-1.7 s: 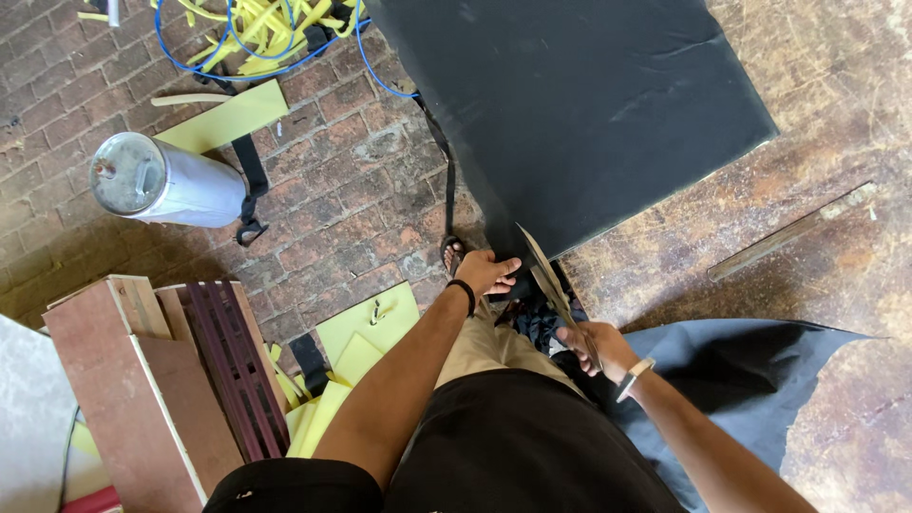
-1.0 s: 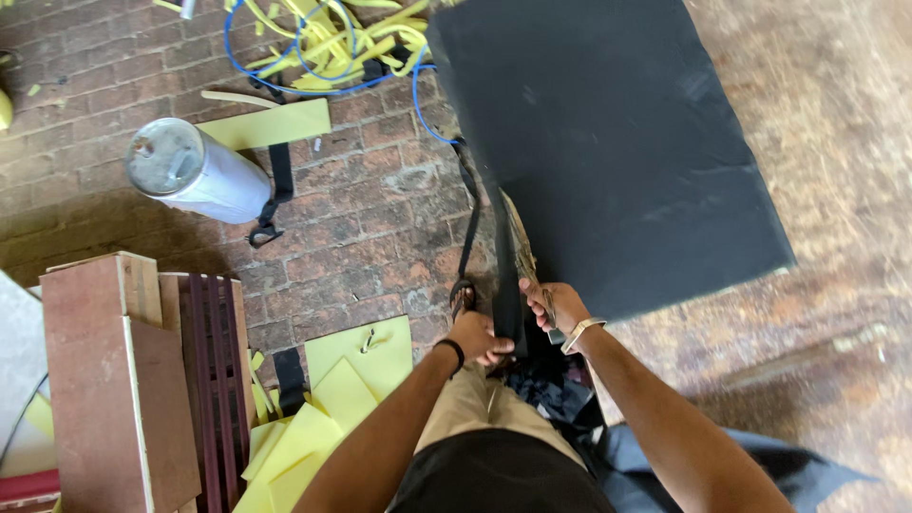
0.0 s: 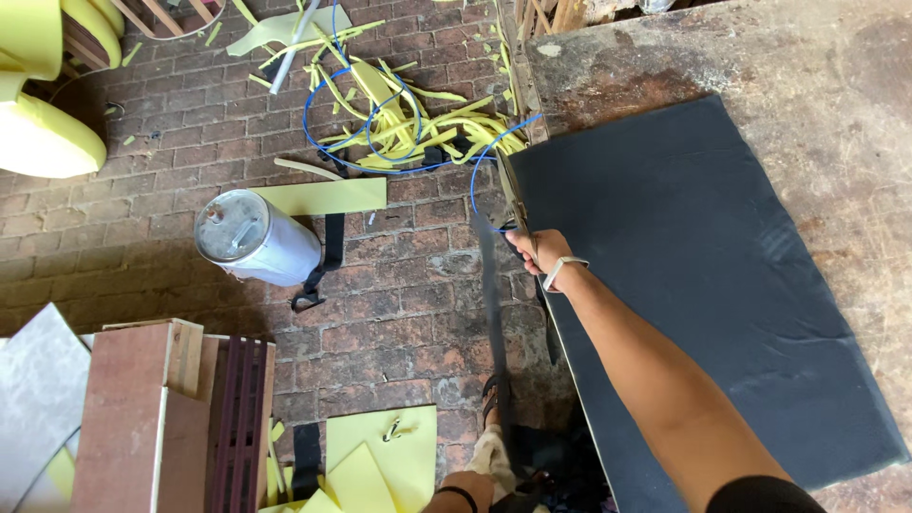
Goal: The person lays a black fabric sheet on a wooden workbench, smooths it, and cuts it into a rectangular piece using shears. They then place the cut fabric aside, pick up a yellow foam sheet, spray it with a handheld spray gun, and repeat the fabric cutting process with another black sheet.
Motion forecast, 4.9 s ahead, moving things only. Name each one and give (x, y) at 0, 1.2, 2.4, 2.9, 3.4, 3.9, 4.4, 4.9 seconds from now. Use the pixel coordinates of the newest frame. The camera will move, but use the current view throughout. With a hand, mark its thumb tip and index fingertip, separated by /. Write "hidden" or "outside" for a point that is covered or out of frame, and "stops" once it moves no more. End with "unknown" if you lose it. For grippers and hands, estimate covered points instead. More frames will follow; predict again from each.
black fabric-covered panel with grey back: (705, 306) (627, 285) outside (122, 185) outside (82, 301) (58, 289) (58, 289)
large metal shears: (516, 207) (648, 369) (543, 78) (315, 83) (229, 140) (229, 118) (336, 79) (566, 67)
narrow black fabric strip: (494, 335) (481, 418) hidden hidden hidden hidden hidden hidden
left hand: (491, 494)/(480, 490) (529, 214)/(522, 214) (254, 29)/(251, 19) (121, 211)/(116, 209) outside (206, 362)/(203, 370) (296, 240)/(300, 238) (370, 140)/(375, 138)
right hand: (509, 230)/(522, 250) (620, 383)/(617, 414) (541, 135)/(543, 154) (360, 129)/(379, 139) (290, 170)/(310, 172) (285, 153)/(303, 159) (363, 135)/(373, 154) (551, 108)/(549, 121)

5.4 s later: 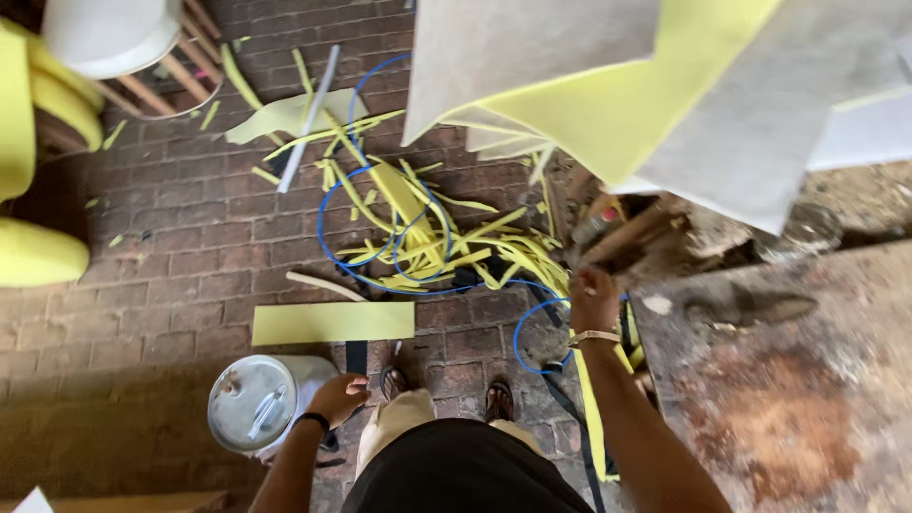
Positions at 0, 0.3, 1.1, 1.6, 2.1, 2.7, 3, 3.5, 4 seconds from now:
left hand: (369, 394)/(366, 379) (331, 384)/(329, 372) (187, 313)/(189, 314) (83, 261)/(90, 265) (34, 251)/(46, 256) outside/(9, 289) (61, 271)/(78, 282) (45, 255)/(55, 277) (46, 295)/(64, 303)
right hand: (576, 281)/(583, 273) (420, 271)/(424, 265) (236, 188)/(238, 187) (109, 173)/(115, 175) (37, 183)/(53, 184) outside/(32, 205) outside outside outside

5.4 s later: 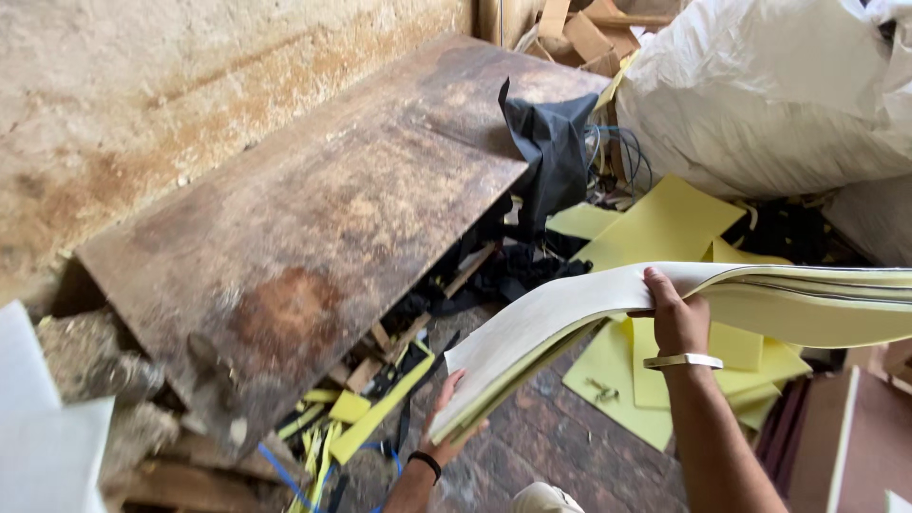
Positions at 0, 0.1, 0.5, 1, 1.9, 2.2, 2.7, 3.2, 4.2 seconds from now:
stack of grey-backed yellow foam sheets: (641, 296) (631, 251) (577, 128) (508, 51) (449, 21) stops
yellow foam sheet: hidden hidden (571, 168) (516, 85) (491, 85) (491, 72) (382, 131) (345, 235) (343, 252)
left hand: (472, 401)/(461, 368) (472, 354)/(464, 331) (440, 211)/(444, 221) (423, 113)/(433, 122) (453, 133)/(439, 137) (454, 89)/(441, 88) (337, 135)/(322, 138) (345, 286)/(340, 298) (349, 312)/(347, 322)
right hand: (652, 269)/(651, 271) (634, 225)/(635, 230) (560, 70)/(562, 90) (478, 2)/(485, 13) (528, 103)/(539, 107) (537, 85)/(538, 93) (455, 117)/(452, 122) (422, 201)/(422, 208) (462, 202)/(464, 199)

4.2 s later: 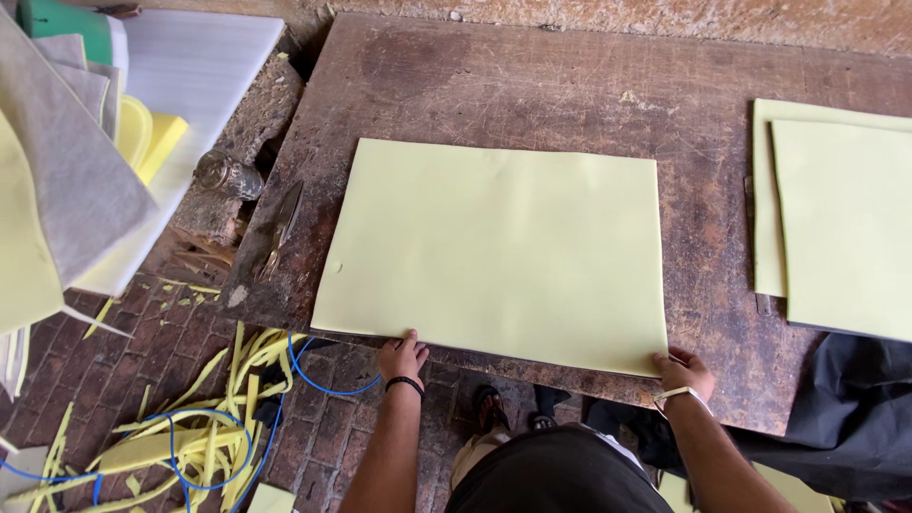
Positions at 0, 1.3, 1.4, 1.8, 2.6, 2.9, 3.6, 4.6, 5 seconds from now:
yellow foam sheet: (499, 249) (573, 274) stops
metal spray gun: (228, 175) (228, 175) (228, 175) (228, 175) (228, 175) (228, 175) (299, 223) (219, 233) (271, 251)
left hand: (412, 331)/(408, 331) (294, 509)/(289, 502) outside (306, 511)/(299, 506) (271, 468)/(272, 459) (246, 423)/(249, 416) (218, 352)/(224, 350) (203, 274)/(218, 248) (285, 312)/(308, 313)
right hand: (657, 357)/(668, 353) (458, 369)/(457, 341) (435, 376)/(432, 348) (371, 398)/(368, 371) (371, 367)/(378, 348) (351, 319)/(359, 303) (287, 242)/(306, 206) (196, 252)/(248, 211) (263, 266)/(315, 226)

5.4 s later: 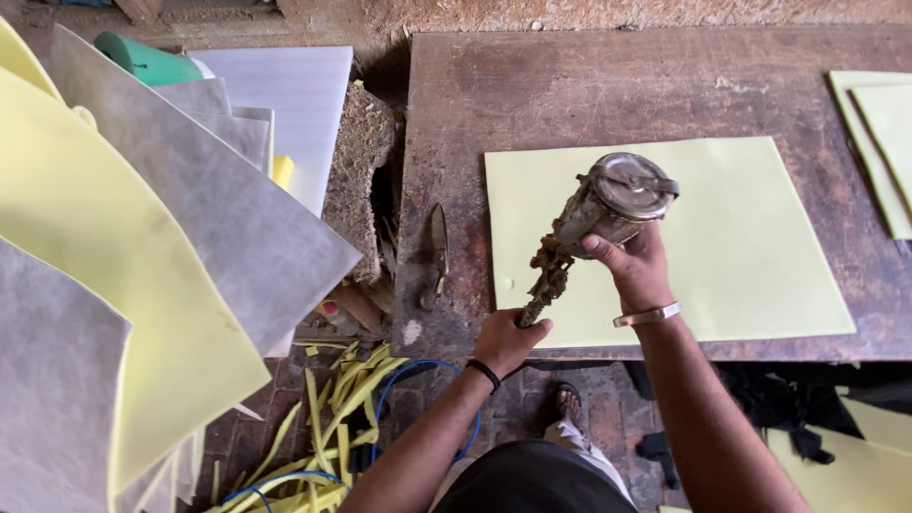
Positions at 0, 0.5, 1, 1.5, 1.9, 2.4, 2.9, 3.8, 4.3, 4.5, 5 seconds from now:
metal spray gun: (606, 214) (695, 224) (596, 190) (628, 110) (755, 64) outside outside outside (660, 330) (561, 326) (657, 296)
blue air hose: (463, 427) (531, 430) (545, 390) (543, 359) (586, 345) (652, 318) (708, 310) (653, 465) (541, 471) (521, 467) (560, 445)
left hand: (550, 324)/(530, 336) (596, 373)/(581, 360) (513, 412)/(500, 414) (497, 386)/(494, 398) (538, 356)/(531, 369) (620, 308)/(608, 316) (690, 287)/(674, 290) (623, 373)/(610, 358) (482, 402)/(471, 384) (446, 423)/(432, 408) (478, 404)/(463, 386)
right hand: (584, 246)/(617, 196) (581, 272)/(603, 236) (554, 244)/(555, 240) (575, 187)/(576, 190) (651, 165)/(652, 167) (824, 136)/(822, 140) outside (857, 364)/(857, 365) (603, 357)/(606, 357) (549, 343)/(552, 336) (608, 320)/(617, 297)

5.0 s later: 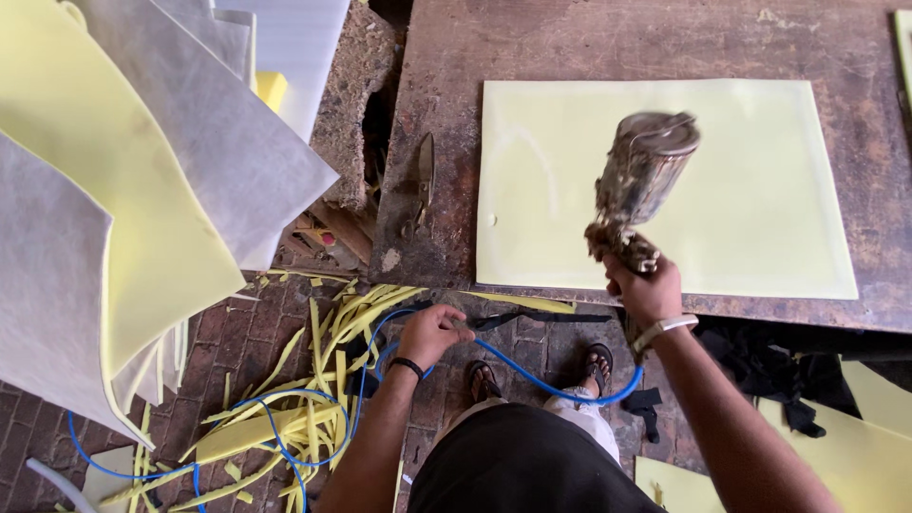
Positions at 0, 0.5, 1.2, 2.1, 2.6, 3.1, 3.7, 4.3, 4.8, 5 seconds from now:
metal spray gun: (638, 188) (755, 124) (882, 155) (858, 212) outside outside (736, 196) (771, 194) outside outside
blue air hose: (556, 392) (605, 342) (692, 362) (707, 394) (750, 392) (754, 408) (639, 420) (601, 396) (647, 410) (668, 446)
left hand: (474, 337)/(460, 321) (516, 309)/(503, 300) (606, 299)/(589, 286) (637, 311)/(621, 289) (666, 315)/(653, 295) (669, 325)/(652, 303) (565, 347)/(556, 318) (525, 324)/(519, 302) (579, 329)/(572, 305) (607, 343)/(604, 318)
right hand: (607, 258)/(619, 237) (689, 203)/(716, 177) (805, 232)/(828, 215) (810, 269)/(823, 252) (898, 276)/outside (899, 278)/(907, 261) (699, 278)/(705, 258) (705, 265)/(728, 245) (833, 311)/(850, 299) (825, 321)/(845, 303)

